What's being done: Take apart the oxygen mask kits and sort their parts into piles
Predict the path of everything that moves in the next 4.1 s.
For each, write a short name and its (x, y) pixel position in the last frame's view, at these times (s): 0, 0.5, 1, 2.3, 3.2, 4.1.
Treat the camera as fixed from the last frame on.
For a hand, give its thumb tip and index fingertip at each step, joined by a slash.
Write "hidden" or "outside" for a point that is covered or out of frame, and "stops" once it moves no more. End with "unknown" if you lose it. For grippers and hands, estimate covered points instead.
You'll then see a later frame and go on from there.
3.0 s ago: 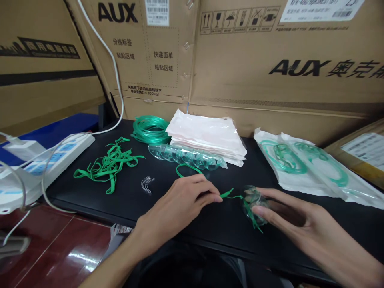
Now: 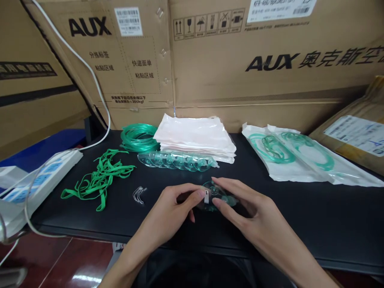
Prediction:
clear green oxygen mask: (213, 198) (215, 202) (220, 199) (217, 210) (218, 209) (221, 209)
metal nose clip: (206, 197) (209, 198) (213, 191) (214, 197) (207, 206) (205, 204)
left hand: (206, 190)/(212, 192) (205, 198)/(212, 189) (214, 199)/(215, 199) (215, 205)/(214, 202) (211, 217)/(212, 195) (208, 211)/(213, 194)
right hand: (214, 197)/(209, 178) (213, 198)/(207, 183) (215, 191)/(211, 180) (214, 195)/(204, 187) (212, 218)/(208, 200) (212, 206)/(208, 198)

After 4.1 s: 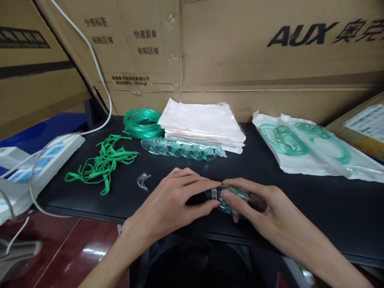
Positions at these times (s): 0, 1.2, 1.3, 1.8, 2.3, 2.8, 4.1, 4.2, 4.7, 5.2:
clear green oxygen mask: (233, 199) (226, 150) (221, 150) (219, 151) (224, 154) stops
white and clear pouch: (284, 145) (284, 145) (284, 145) (284, 145) (284, 145) (323, 120) (214, 109) (216, 111) (194, 97) (204, 117)
coiled green tubing: (283, 140) (283, 140) (283, 140) (283, 140) (283, 140) hidden (208, 112) (210, 113) (281, 86) (303, 79)
clear green oxygen mask: (284, 135) (284, 135) (284, 135) (284, 135) hidden hidden (207, 102) (209, 104) (277, 74) (327, 56)
green elastic strap: hidden hidden hidden hidden hidden hidden hidden hidden (301, 77) (341, 66)
left hand: (216, 200)/(224, 184) (199, 153)/(205, 140) (205, 149)/(210, 139) (204, 149)/(211, 140) (201, 144)/(208, 141) (212, 135)/(220, 131) (198, 98)/(196, 100) (190, 95)/(194, 100) (156, 100)/(159, 98) (176, 98)/(161, 74)
right hand: (222, 195)/(216, 187) (229, 148)/(227, 142) (228, 147)/(222, 143) (220, 149)/(212, 140) (266, 138)/(275, 132) (335, 101)/(318, 108) (231, 111)/(223, 115) (234, 109)/(228, 116) (309, 79)/(319, 90) (343, 65)/(347, 80)

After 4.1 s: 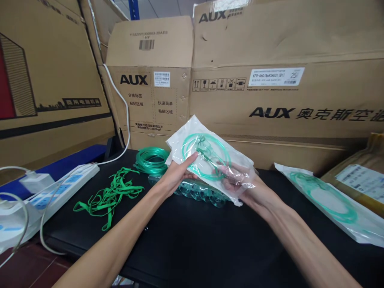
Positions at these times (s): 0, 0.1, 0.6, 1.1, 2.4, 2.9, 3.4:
white and clear pouch: (210, 158) (212, 160) (195, 146) (202, 161) stops
coiled green tubing: (206, 157) (208, 158) (263, 144) (279, 142) (209, 263) (209, 269) (211, 268)
clear green oxygen mask: (206, 149) (208, 150) (259, 135) (292, 129) (203, 229) (202, 233) (205, 240)
green elastic strap: hidden hidden (271, 144) (293, 143) (210, 246) (205, 247) (212, 253)
left hand: (197, 151)/(196, 149) (191, 147)/(194, 149) (166, 145)/(168, 144) (181, 147)/(172, 130) (215, 226)/(214, 215) (215, 218)/(202, 232) (217, 227)/(210, 243)
right hand: (221, 164)/(217, 163) (224, 163)/(221, 165) (277, 147)/(286, 155) (295, 143)/(300, 153) (226, 235)/(222, 225) (213, 230)/(213, 235) (223, 232)/(218, 237)

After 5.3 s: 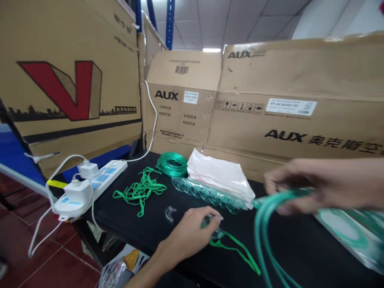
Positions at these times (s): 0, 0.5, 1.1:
clear green oxygen mask: (213, 227) (213, 226) (221, 218)
green elastic strap: (238, 249) (230, 242) (240, 246)
left hand: (221, 218)/(224, 220) (219, 221)/(224, 220) (234, 231)/(226, 210)

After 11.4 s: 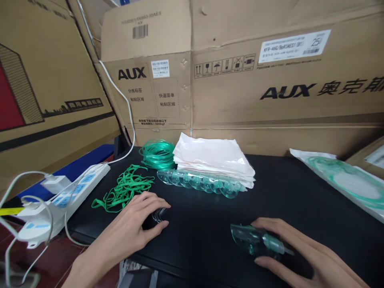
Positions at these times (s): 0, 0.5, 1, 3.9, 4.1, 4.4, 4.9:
clear green oxygen mask: hidden (262, 191) (236, 188) (243, 188) (243, 188) (243, 188) hidden
pouch containing oxygen mask kit: (345, 179) (345, 179) (345, 179) (214, 150) (211, 143) (215, 144) (233, 161)
left hand: (165, 220)/(169, 209) (214, 196)/(218, 184) (219, 186)/(222, 179) (207, 147)/(204, 147) (203, 143)/(200, 144) (206, 144)/(203, 146) (210, 147)/(210, 150)

